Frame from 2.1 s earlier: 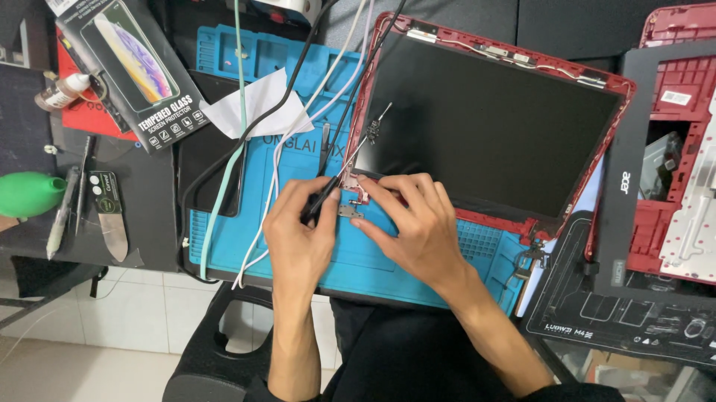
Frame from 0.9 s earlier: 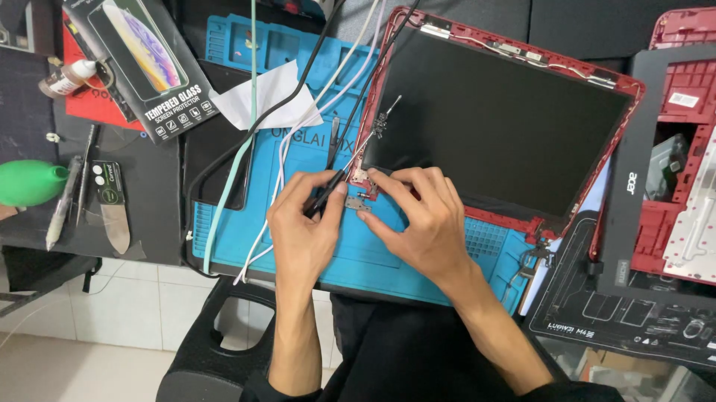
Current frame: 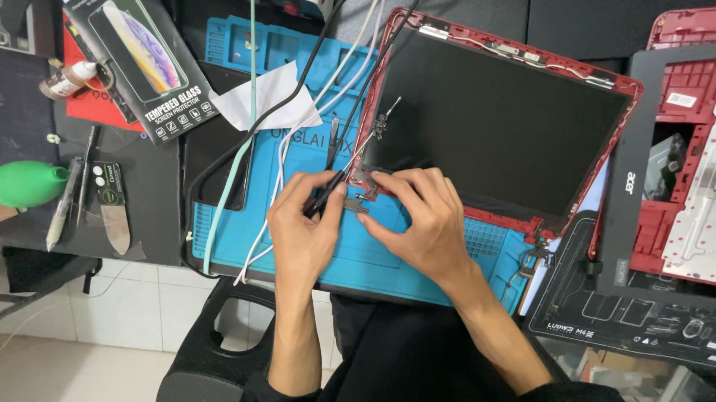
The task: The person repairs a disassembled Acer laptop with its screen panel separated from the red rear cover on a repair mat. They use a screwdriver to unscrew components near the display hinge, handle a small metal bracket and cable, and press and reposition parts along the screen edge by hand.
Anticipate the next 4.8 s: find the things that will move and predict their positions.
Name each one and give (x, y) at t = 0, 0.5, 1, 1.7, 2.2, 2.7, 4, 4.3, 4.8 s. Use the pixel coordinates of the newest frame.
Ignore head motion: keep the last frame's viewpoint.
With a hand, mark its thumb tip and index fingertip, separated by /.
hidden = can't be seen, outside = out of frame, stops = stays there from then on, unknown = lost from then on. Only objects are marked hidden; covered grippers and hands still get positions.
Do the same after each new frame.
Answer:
right hand: (365, 216)/(376, 177) (365, 219)/(373, 180) (365, 221)/(375, 181) (364, 220)/(383, 181) (365, 217)/(379, 189) (365, 214)/(374, 190) (363, 207)/(369, 187) (362, 206)/(364, 180) (363, 214)/(361, 179)

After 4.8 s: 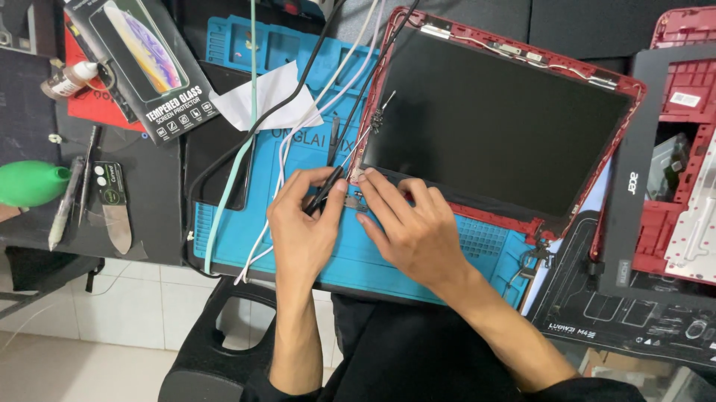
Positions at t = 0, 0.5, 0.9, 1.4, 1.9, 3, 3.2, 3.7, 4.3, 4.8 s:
black-handled screwdriver: (348, 157) (350, 158) (351, 162) (325, 162) (301, 166) (309, 163) stops
small metal hinge bracket: (356, 192) (357, 192) (357, 192) (356, 192) (356, 193) (375, 191) (378, 190) (369, 187) (364, 195) (366, 195)
thin black and white laptop cable: hidden hidden hidden (335, 201) (335, 201) (348, 181) (352, 175) (351, 179) (349, 184) (352, 177)
left hand: (342, 181)/(334, 172) (345, 184)/(334, 170) (349, 191)/(335, 174) (324, 184)/(318, 179) (317, 189)/(299, 174) (350, 190)/(349, 180) (352, 187)/(353, 178) (344, 180)/(345, 171) stops
right hand: (365, 214)/(364, 178) (364, 217)/(360, 173) (365, 217)/(359, 174) (364, 217)/(358, 173) (367, 217)/(359, 172) (375, 212)/(381, 168) (377, 211)/(383, 167) (374, 207)/(374, 163) (371, 218)/(367, 176) (376, 217)/(369, 177)

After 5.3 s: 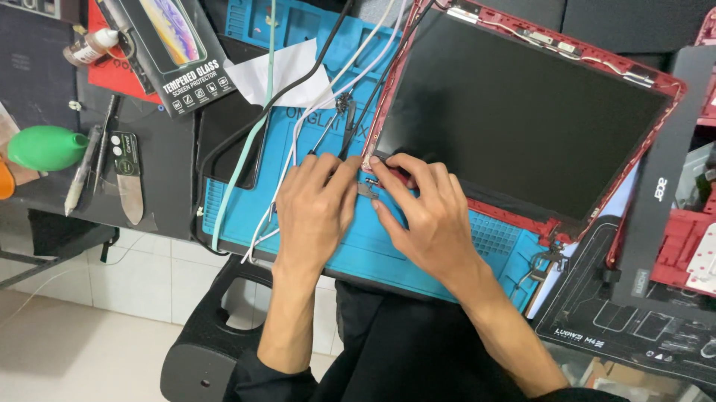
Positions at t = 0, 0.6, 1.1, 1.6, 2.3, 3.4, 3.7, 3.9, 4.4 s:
small metal hinge bracket: (370, 181) (370, 182) (370, 182) (369, 181) (370, 181) (373, 184) (390, 182) (393, 184) (404, 179)
left hand: (354, 180)/(359, 158) (352, 169)/(355, 158) (349, 173)/(351, 158) (350, 168)/(350, 158) (355, 171)/(355, 155) (352, 169)/(354, 159) (359, 175)/(357, 162) (363, 182)/(363, 164) (358, 196)/(366, 169)
right hand: (376, 205)/(373, 160) (376, 206)/(370, 156) (379, 205)/(366, 154) (378, 205)/(369, 150) (376, 203)/(370, 149) (375, 197)/(385, 164) (400, 193)/(403, 178) (404, 194)/(406, 176) (409, 198)/(418, 189)

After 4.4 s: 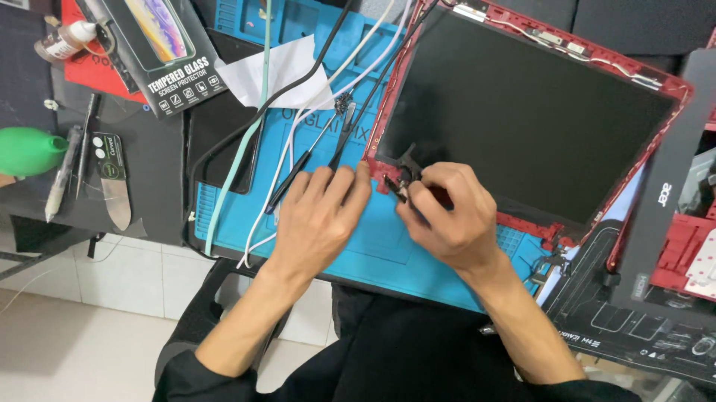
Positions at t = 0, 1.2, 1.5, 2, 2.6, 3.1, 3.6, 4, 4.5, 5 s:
small metal hinge bracket: (402, 176) (400, 185) (398, 184) (401, 184) (396, 190) (393, 189) stops
thin black and white laptop cable: hidden (358, 173) (354, 169) (336, 175) (335, 189) (354, 188) (336, 194) hidden hidden hidden
right hand: (406, 195)/(416, 187) (403, 177)/(368, 157) (402, 178)/(365, 160) (396, 182)/(369, 162) (390, 213)/(369, 164) (391, 209)/(367, 163) (386, 211)/(369, 162) (382, 212)/(373, 159) (388, 214)/(381, 170) (390, 211)/(391, 164)

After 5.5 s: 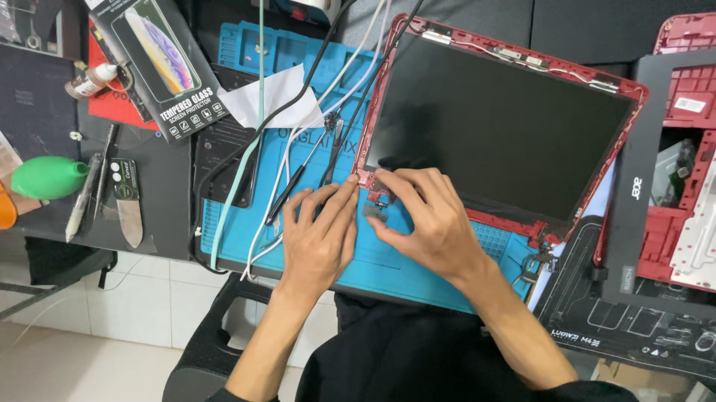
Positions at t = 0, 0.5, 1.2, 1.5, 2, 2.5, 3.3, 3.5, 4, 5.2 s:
small metal hinge bracket: (377, 200) (372, 187) (371, 186) (371, 180) (367, 179) (367, 178) (367, 179) (367, 179) (365, 181) (362, 190)
left hand: (351, 217)/(355, 189) (350, 217)/(354, 188) (346, 217)/(353, 187) (346, 217)/(353, 187) (347, 219)/(354, 190) (345, 223)/(352, 193) (345, 225)/(351, 195) (346, 223)/(350, 195) (345, 223)/(348, 196) (340, 219)/(341, 200)
right hand: (377, 218)/(380, 173) (371, 208)/(376, 170) (370, 207)/(377, 170) (369, 202)/(379, 165) (366, 200)/(374, 164) (366, 198)/(373, 164) (363, 199)/(372, 166) (365, 200)/(372, 168) (364, 202)/(369, 170) (369, 210)/(365, 183)

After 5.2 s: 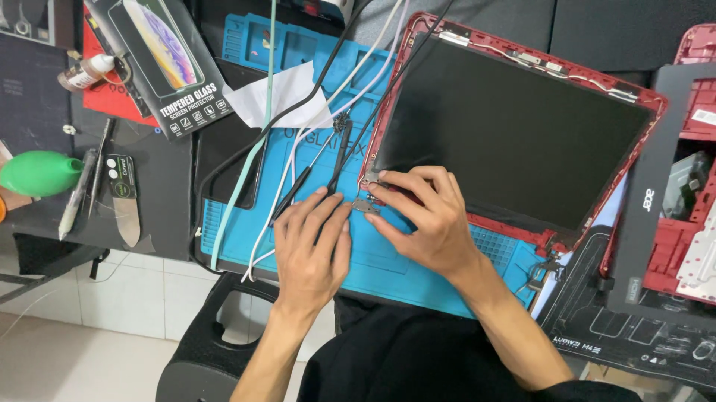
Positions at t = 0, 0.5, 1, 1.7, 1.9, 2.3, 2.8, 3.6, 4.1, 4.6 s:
left hand: (344, 223)/(347, 204) (348, 219)/(349, 199) (348, 217)/(350, 194) (352, 217)/(355, 190) (356, 216)/(358, 187) (358, 214)/(358, 186) (356, 212)/(358, 183) (350, 208)/(358, 175) (338, 195)/(355, 166) (340, 204)/(359, 168)

